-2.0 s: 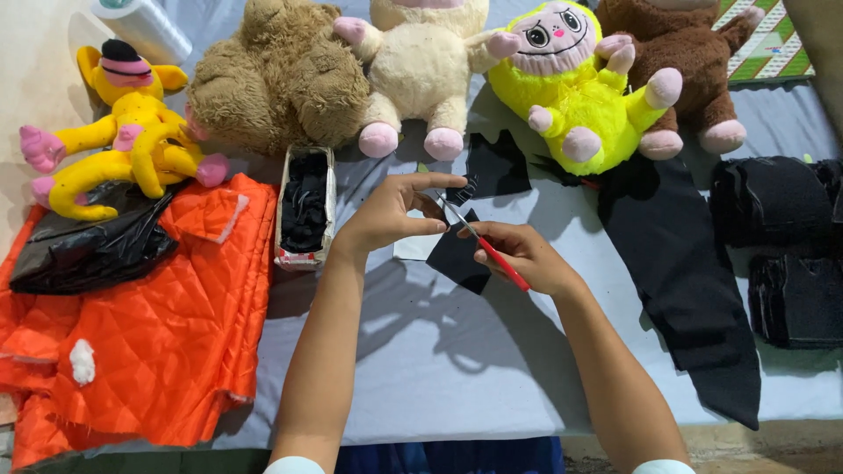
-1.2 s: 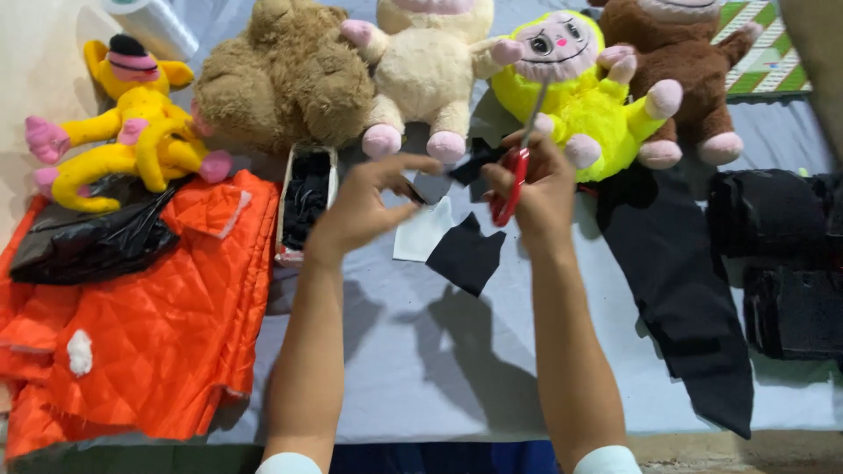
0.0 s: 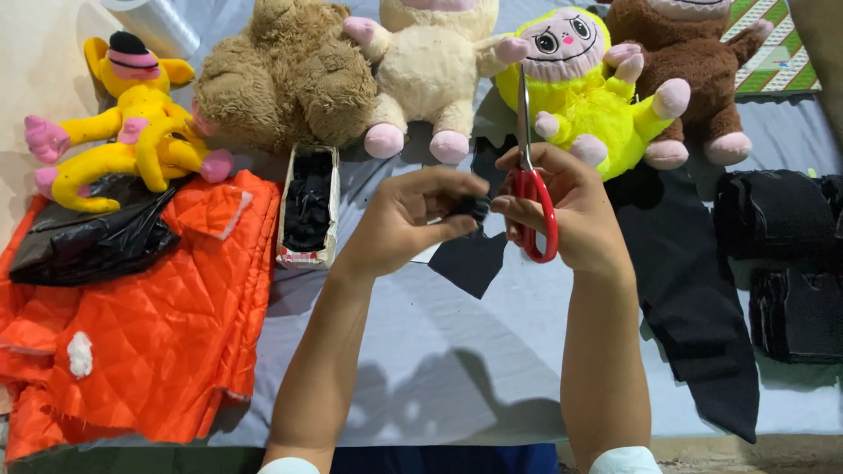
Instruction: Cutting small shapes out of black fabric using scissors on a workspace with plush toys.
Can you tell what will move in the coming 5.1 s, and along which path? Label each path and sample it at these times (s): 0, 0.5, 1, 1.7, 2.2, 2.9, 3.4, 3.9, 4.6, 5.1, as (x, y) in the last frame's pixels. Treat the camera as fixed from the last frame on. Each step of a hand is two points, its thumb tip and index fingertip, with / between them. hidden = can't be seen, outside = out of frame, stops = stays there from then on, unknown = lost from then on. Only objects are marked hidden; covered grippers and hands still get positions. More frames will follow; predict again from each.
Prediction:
red-handled scissors: (527, 172) (534, 143) (510, 169) (539, 199) (527, 183) (487, 213) (482, 209) stops
small black fabric piece: (474, 208) (468, 152) (473, 175) (512, 209) (500, 208) (425, 158) (422, 159) (419, 157) (414, 155) (412, 154)
left hand: (477, 226)/(485, 183) (437, 161)/(453, 133) (454, 175)/(447, 129) (507, 221)/(514, 179) (493, 222)/(493, 212) (438, 163)/(434, 149) (436, 162)/(428, 140) (434, 164)/(419, 126) (429, 162)/(403, 111) (428, 161)/(399, 110)
right hand: (498, 211)/(499, 171) (501, 160)/(506, 127) (476, 197)/(485, 153) (517, 234)/(515, 177) (504, 223)/(504, 172) (474, 224)/(459, 224) (465, 223)/(455, 223) (464, 224)/(455, 220) stops

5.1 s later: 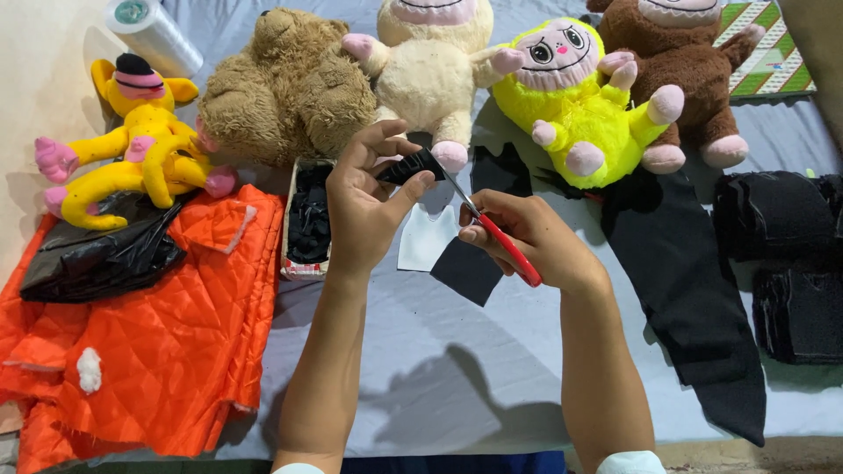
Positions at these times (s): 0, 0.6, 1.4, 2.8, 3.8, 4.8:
red-handled scissors: (481, 217) (486, 219) (485, 218) (556, 160) (596, 148) (539, 191)
small black fabric piece: (412, 166) (408, 166) (428, 178) (517, 187) (543, 181) (489, 223)
left hand: (428, 172)/(399, 123) (421, 170)/(392, 121) (440, 187)/(412, 125) (425, 229)/(426, 220) (319, 178)/(323, 187) (478, 237)/(487, 194)
right hand: (466, 239)/(455, 228) (474, 227)/(462, 242) (468, 232)/(460, 232) (513, 185)/(528, 160) (542, 172)/(565, 146) (503, 229)/(506, 193)

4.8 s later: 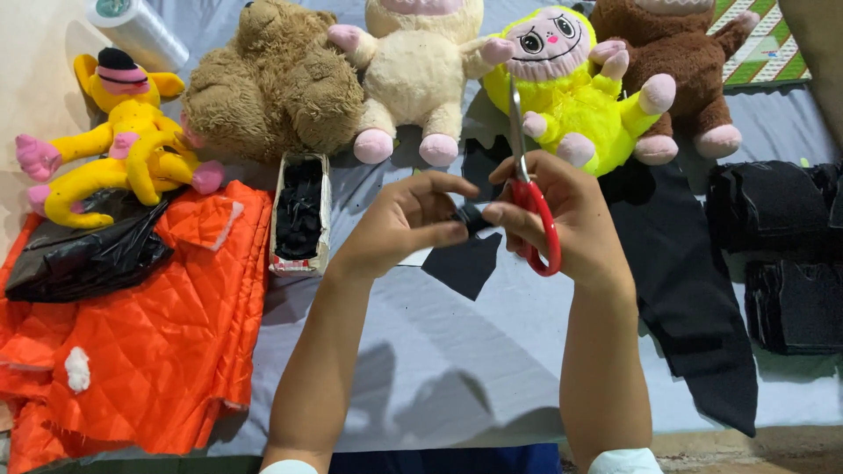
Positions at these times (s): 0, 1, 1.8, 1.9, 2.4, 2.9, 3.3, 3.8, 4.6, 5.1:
red-handled scissors: (524, 184) (512, 176) (454, 215) (453, 214) (453, 215) (466, 210) (516, 164) (610, 134) (519, 165) (503, 162)
small black fabric piece: (476, 217) (466, 212) (416, 171) (415, 171) (417, 172) (416, 175) (476, 170) (562, 149) (473, 191) (460, 196)
left hand: (465, 232)/(473, 188) (463, 217)/(453, 195) (413, 168)/(410, 151) (413, 167)/(410, 151) (413, 170)/(411, 151) (413, 167)/(413, 151) (458, 183)/(464, 168) (414, 197)/(414, 192) (456, 196)/(470, 195) (451, 198)/(439, 152)
right hand: (489, 224)/(492, 186) (478, 216)/(481, 178) (429, 224)/(428, 217) (429, 226)/(428, 220) (429, 226)/(426, 225) (435, 215)/(434, 213) (469, 184)/(490, 153) (558, 148)/(593, 122) (471, 203)/(490, 161) (458, 189)/(476, 159)

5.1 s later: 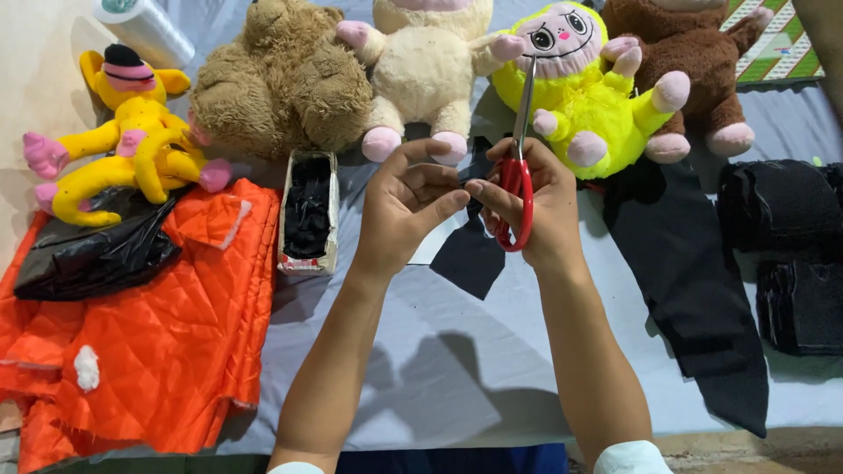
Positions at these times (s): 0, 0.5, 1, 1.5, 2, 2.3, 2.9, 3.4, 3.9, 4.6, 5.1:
red-handled scissors: (516, 161) (507, 163) (505, 174) (511, 177) (468, 219) (464, 207) (466, 202) (462, 199) stops
small black fabric piece: (472, 195) (453, 175) (458, 202) (465, 210) (416, 155) stops
left hand: (463, 197)/(451, 150) (450, 185)/(434, 148) (451, 188)/(451, 160) (449, 207)/(466, 195) (408, 163)/(399, 142) (413, 165)/(403, 144) (418, 167)/(405, 146) (419, 168)/(404, 146) (416, 167)/(399, 146) (418, 167)/(401, 147) (423, 169)/(406, 148)
right hand: (470, 188)/(488, 157) (467, 190)/(476, 160) (471, 212)/(474, 173) (481, 218)/(479, 183) (463, 225)/(435, 239) (453, 216)/(435, 225) (449, 208)/(440, 220) (446, 211)/(432, 209) (446, 209)/(431, 205) (439, 216)/(422, 207) (442, 215)/(428, 202)

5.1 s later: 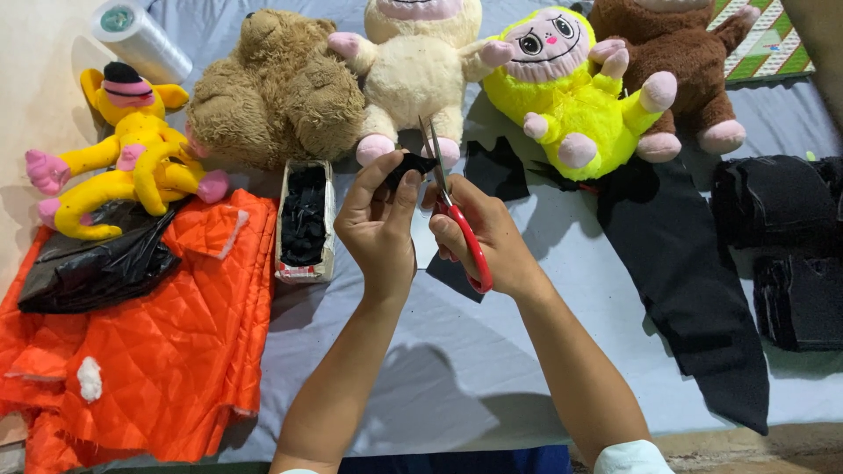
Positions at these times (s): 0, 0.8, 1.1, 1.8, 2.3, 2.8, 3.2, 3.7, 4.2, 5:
red-handled scissors: (448, 205) (448, 206) (455, 205) (474, 223) (478, 221) (456, 224) (456, 210) stops
right hand: (433, 219)/(419, 207) (428, 218)/(419, 203) (439, 216)/(430, 209) (458, 238)/(450, 236) (464, 236)/(457, 239) (446, 230)/(433, 258) (442, 218)/(431, 232) (445, 217)/(433, 225) stops

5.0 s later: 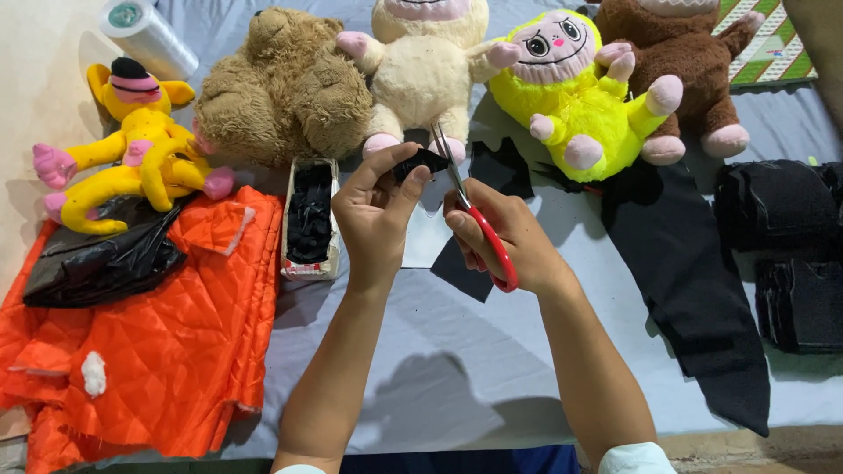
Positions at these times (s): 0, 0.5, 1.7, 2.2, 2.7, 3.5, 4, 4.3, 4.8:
red-handled scissors: (469, 208) (512, 173) (613, 135) (589, 139) (601, 140) (605, 138) (591, 138) (572, 147) (532, 184)
small black fabric piece: (421, 163) (450, 183) (548, 168) (533, 167) (539, 167) (544, 167) (538, 167) (516, 189) (489, 216)
left hand: (420, 170)/(409, 147) (456, 188)/(452, 166) (390, 164)/(393, 160) (409, 193)/(410, 190) (401, 185)/(404, 186) (448, 232)/(438, 228) (328, 193)/(330, 190) (404, 192)/(397, 170) (497, 238)/(499, 180)
right hand: (451, 218)/(441, 221) (465, 194)/(478, 171) (555, 147)/(582, 126) (535, 154)/(560, 131) (545, 148)/(569, 123) (548, 150)/(576, 124) (541, 152)/(565, 126) (520, 177)/(537, 147) (498, 235)/(500, 195)

